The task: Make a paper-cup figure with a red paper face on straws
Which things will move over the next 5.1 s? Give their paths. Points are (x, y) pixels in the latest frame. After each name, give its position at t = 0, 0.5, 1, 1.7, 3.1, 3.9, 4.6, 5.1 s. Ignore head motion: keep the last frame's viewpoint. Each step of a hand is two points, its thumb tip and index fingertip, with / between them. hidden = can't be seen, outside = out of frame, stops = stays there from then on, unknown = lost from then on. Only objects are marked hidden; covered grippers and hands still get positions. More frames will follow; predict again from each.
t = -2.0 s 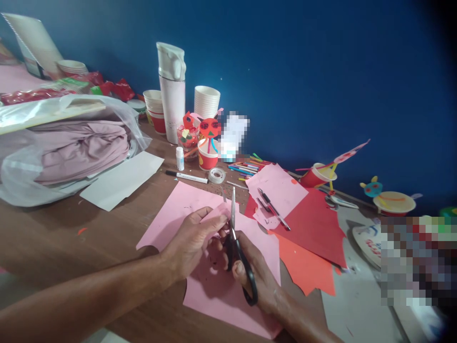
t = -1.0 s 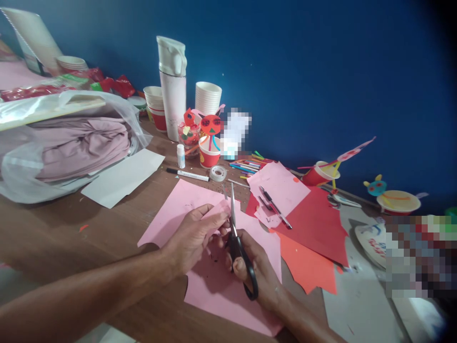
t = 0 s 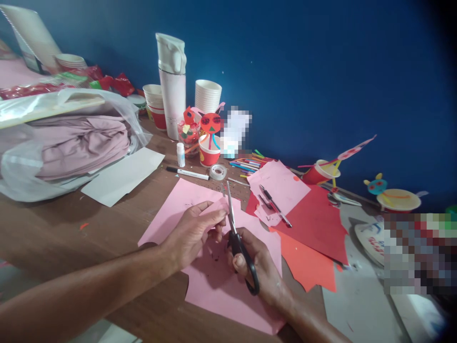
black-handled scissors: (235, 237) (236, 237) (236, 236) (237, 236) (237, 237) (245, 231) (238, 236) (237, 239)
left hand: (230, 210)/(224, 217) (230, 211)/(222, 216) (227, 211)/(222, 216) (226, 213)/(217, 218) (227, 218)/(227, 217) (219, 197)/(223, 206) (231, 208)/(225, 212) (227, 209)/(223, 212)
right hand: (232, 257)/(227, 245) (233, 256)/(229, 249) (233, 256)/(232, 249) (236, 256)/(229, 244) (237, 257)/(232, 250) (247, 245)/(239, 241) (236, 256)/(229, 245) (236, 260)/(230, 249)

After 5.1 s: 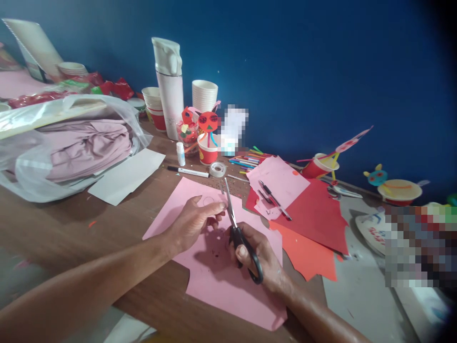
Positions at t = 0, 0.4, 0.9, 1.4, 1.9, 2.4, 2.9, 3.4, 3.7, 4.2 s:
small pink paper piece with drawn circles: (213, 200) (212, 199) (211, 199) (211, 199) (211, 199) (210, 198) (221, 195) (216, 195) stops
left hand: (226, 203)/(223, 206) (226, 205)/(221, 207) (226, 204)/(219, 206) (225, 207)/(220, 204) (226, 208)/(220, 204) (225, 209)/(220, 210) (225, 197)/(225, 208) (227, 204)/(225, 214) stops

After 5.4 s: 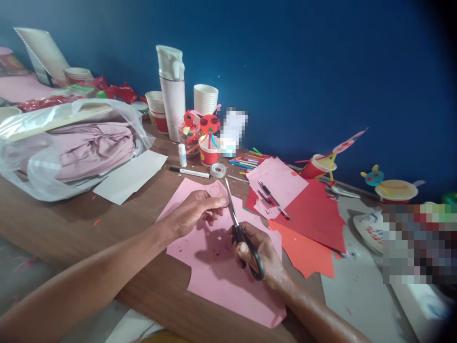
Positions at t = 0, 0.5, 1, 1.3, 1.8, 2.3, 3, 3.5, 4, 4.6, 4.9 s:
right hand: (237, 246)/(231, 239) (236, 246)/(230, 241) (236, 249)/(230, 242) (235, 252)/(230, 244) (234, 255)/(229, 247) (238, 245)/(233, 240) (235, 249)/(229, 243) (234, 249)/(230, 245) (233, 253)/(230, 248) (233, 250)/(231, 247) (236, 249)/(232, 245)

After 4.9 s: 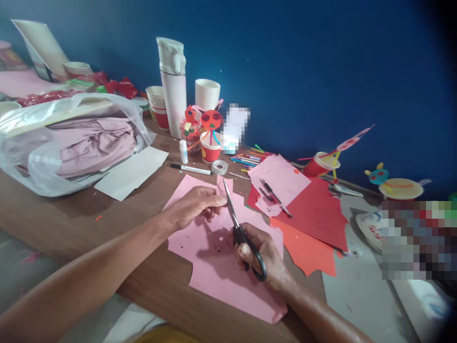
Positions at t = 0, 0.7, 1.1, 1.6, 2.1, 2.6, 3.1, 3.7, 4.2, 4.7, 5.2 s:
left hand: (228, 200)/(225, 208) (223, 205)/(221, 208) (222, 207)/(220, 209) (222, 207)/(220, 209) (223, 206)/(221, 209) (226, 205)/(223, 211) (225, 205)/(221, 211) (224, 206)/(221, 211) stops

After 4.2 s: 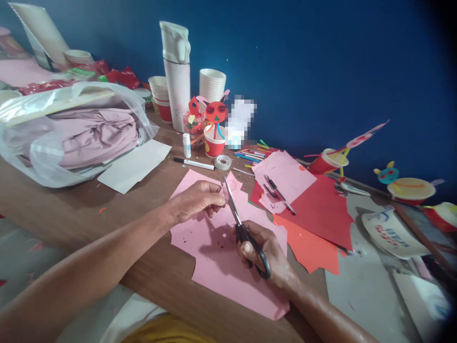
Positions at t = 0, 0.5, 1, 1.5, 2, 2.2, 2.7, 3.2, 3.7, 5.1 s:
left hand: (227, 203)/(225, 205) (226, 202)/(223, 205) (226, 202)/(223, 205) (226, 203)/(222, 206) (233, 196)/(226, 204) (231, 196)/(224, 202) (228, 200)/(222, 203) (226, 200)/(220, 204) (228, 198)/(223, 203) (229, 197)/(226, 204)

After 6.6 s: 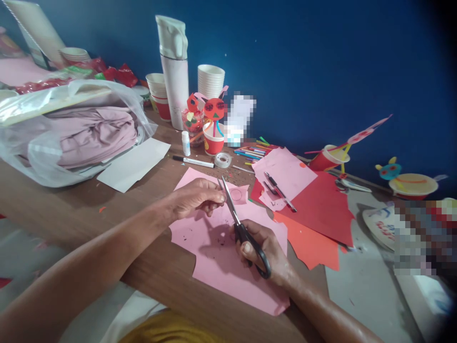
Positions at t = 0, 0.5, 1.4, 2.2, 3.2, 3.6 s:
left hand: (227, 199)/(224, 204) (226, 199)/(223, 204) (228, 193)/(226, 199) (228, 195)/(223, 201) (228, 194)/(223, 201) (232, 192)/(225, 199)

